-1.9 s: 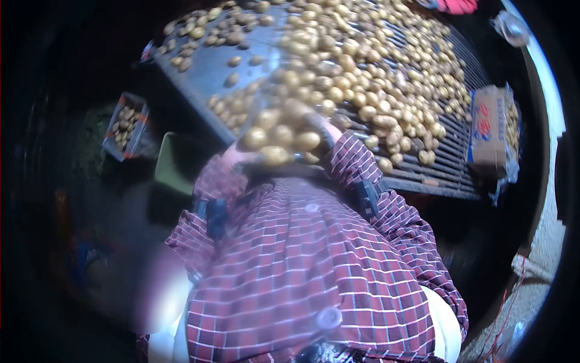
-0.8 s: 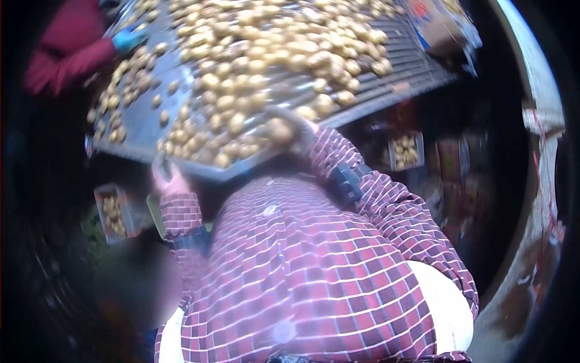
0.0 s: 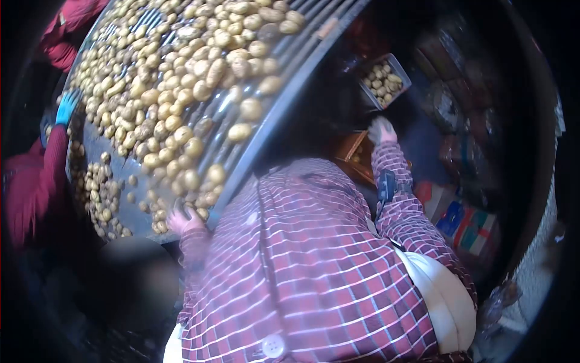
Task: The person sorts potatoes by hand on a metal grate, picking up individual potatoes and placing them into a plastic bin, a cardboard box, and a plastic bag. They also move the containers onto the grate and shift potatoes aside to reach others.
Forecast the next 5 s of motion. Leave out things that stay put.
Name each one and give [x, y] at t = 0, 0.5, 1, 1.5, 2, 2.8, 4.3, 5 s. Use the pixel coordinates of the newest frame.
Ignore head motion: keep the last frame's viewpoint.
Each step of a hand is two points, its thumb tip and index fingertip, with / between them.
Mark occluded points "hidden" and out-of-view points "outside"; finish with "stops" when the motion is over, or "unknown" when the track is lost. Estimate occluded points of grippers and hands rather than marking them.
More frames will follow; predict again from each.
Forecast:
yellow potato: [216, 173] [216, 173] [198, 204] [206, 267] hidden hidden hidden hidden
left hand: [186, 205]/[177, 198] [190, 195]/[179, 186] [178, 215]/[180, 201] [183, 271]/[188, 267] [195, 190]/[181, 176] [151, 169]/[148, 163] [174, 174]/[159, 158] [159, 151]/[151, 141]
right hand: [364, 123]/[364, 118] [230, 141]/[227, 123] [181, 139]/[185, 149] [176, 175]/[172, 165] [211, 146]/[204, 140] [176, 150]/[174, 139] [178, 168]/[164, 154] [159, 141]/[156, 136]

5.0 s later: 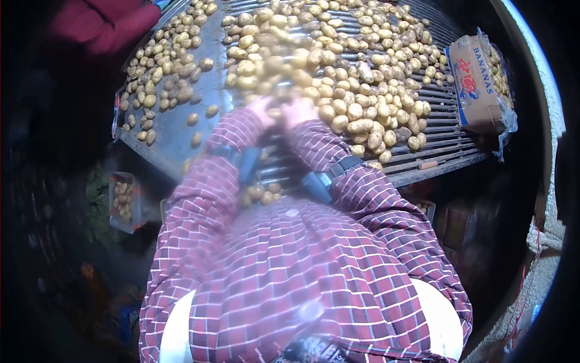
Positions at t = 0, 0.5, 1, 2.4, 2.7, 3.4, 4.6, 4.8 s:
handful of yellow potatoes: [270, 111] [175, 193] hidden hidden hidden hidden hidden hidden
handful of yellow potatoes: hidden hidden hidden [209, 126] [164, 214] hidden hidden hidden
handful of yellow potatoes: hidden hidden hidden [293, 127] [211, 177] hidden hidden hidden
left hand: [274, 121]/[274, 106] [174, 198]/[168, 181] [177, 234]/[174, 231] [209, 126]/[206, 115] [155, 209]/[160, 199] [189, 137]/[186, 129] [248, 89]/[257, 68] [246, 84]/[247, 68]
right hand: [288, 117]/[285, 109] [258, 151]/[258, 132] [217, 163]/[216, 143] [291, 125]/[288, 113] [204, 181]/[198, 161] [271, 69]/[279, 57] [293, 84]/[292, 77] [293, 84]/[292, 75]

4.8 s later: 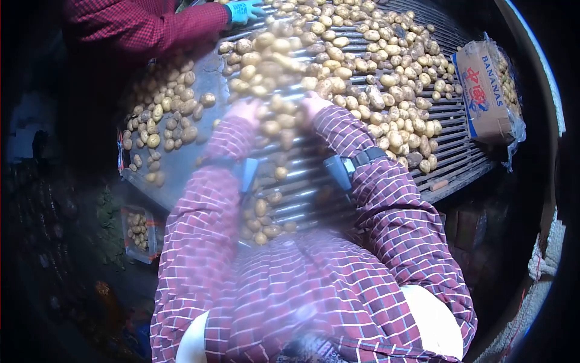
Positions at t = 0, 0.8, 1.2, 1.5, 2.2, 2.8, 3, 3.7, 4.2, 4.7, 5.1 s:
handful of yellow potatoes: [261, 113] [200, 198] [193, 251] hidden hidden hidden hidden hidden hidden hidden hidden
handful of yellow potatoes: hidden [270, 158] [213, 239] hidden hidden hidden hidden hidden hidden hidden hidden
long tan potato: hidden hidden hidden hidden hidden [302, 183] [300, 178] [288, 181] [316, 164] [310, 166] [301, 163]
long brown potato: hidden hidden hidden hidden hidden hidden hidden hidden [351, 166] [325, 178] [319, 176]
left hand: [256, 118]/[256, 99] [197, 201]/[200, 184] [190, 249]/[188, 241] [208, 238]/[201, 234] [302, 177]/[302, 171] [296, 174]/[306, 171] [301, 178]/[303, 172] [287, 186]/[291, 181] [343, 180]/[337, 158] [331, 174]/[336, 157] [313, 164]/[327, 151]
right hand: [302, 116]/[301, 106] [283, 137]/[257, 147] [204, 231]/[205, 235] [239, 225]/[234, 216] [360, 148]/[363, 135] [363, 183]/[362, 172] [363, 172]/[364, 159] [406, 148]/[412, 140] [394, 138]/[390, 124] [404, 86]/[407, 80] [357, 133]/[352, 118]

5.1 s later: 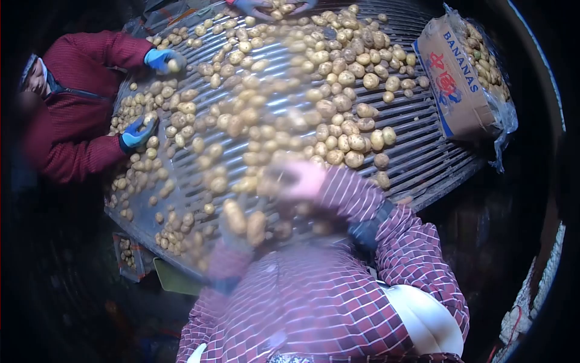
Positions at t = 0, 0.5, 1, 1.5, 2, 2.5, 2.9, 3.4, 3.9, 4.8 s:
long tan potato: [235, 217] [214, 226] [178, 265] [121, 285] hidden hidden hidden hidden hidden hidden
long brown potato: [256, 228] [235, 236] [169, 271] [134, 288] hidden hidden hidden hidden hidden hidden
left hand: [250, 213]/[260, 200] [210, 220]/[223, 205] [188, 265]/[180, 253] [120, 290]/[119, 275] [115, 256]/[117, 248] [214, 197]/[213, 181] [232, 213]/[225, 195] [248, 208]/[246, 188] [204, 241]/[197, 225] [162, 264]/[159, 259]
right hand: [279, 187]/[277, 162] [280, 125]/[280, 108] [189, 279]/[160, 258] [165, 295]/[148, 274] [220, 264]/[216, 246] [265, 260]/[268, 244] [274, 203]/[267, 183] [270, 216]/[269, 193] [265, 216]/[260, 193] [303, 218]/[298, 207]

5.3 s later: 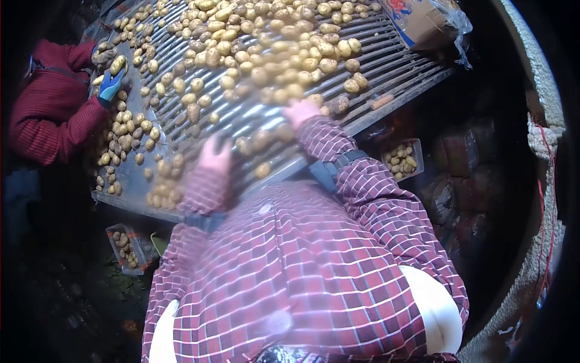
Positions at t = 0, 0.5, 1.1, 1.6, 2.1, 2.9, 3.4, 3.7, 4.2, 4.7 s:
handful of yellow potatoes: hidden hidden [293, 99] [277, 102] [187, 174] hidden hidden hidden hidden hidden
yellow potato: hidden hidden hidden hidden hidden hidden hidden hidden [334, 97] [209, 201]
left hand: [228, 142]/[227, 133] [287, 148]/[289, 134] [274, 120]/[273, 91] [282, 119]/[276, 93] [198, 184]/[171, 166] [158, 229]/[146, 221] [275, 167]/[281, 144] [246, 168]/[242, 150] [224, 178]/[213, 159] [197, 201]/[193, 185]
right hand: [290, 126]/[287, 109] [310, 134]/[314, 125] [294, 110]/[306, 92] [279, 104]/[281, 92] [189, 177]/[176, 156] [280, 112]/[276, 106] [321, 127]/[322, 104] [296, 133]/[297, 114] [325, 101]/[341, 78] [215, 204]/[189, 168]

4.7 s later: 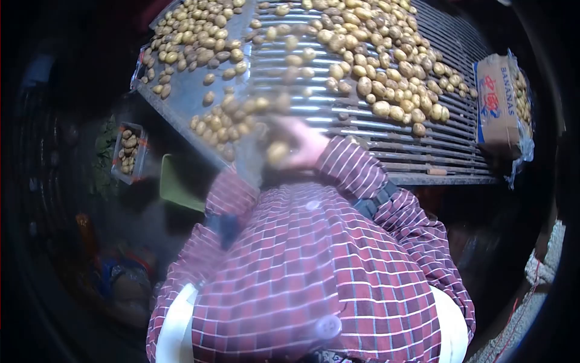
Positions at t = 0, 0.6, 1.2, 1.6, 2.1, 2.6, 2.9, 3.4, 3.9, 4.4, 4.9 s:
oval brown potato: hidden [351, 148] [375, 142] [344, 127] [209, 153] hidden hidden hidden hidden hidden hidden
left hand: [260, 146]/[262, 131] [203, 147]/[197, 141] [294, 114]/[294, 97] [281, 137]/[289, 135] [195, 140]/[205, 127] [123, 136]/[130, 132] [237, 135]/[237, 122] [260, 111]/[264, 107] [259, 115]/[270, 114] [224, 85]/[224, 79] [210, 62]/[210, 52]
right hand: [282, 159]/[277, 114] [347, 151]/[354, 139] [386, 141]/[369, 132] [334, 129]/[334, 119] [318, 136]/[316, 131] [319, 140]/[319, 131] [295, 162]/[299, 137] [283, 120]/[287, 103] [246, 119]/[246, 101] [257, 103]/[255, 90] [219, 30]/[222, 24]

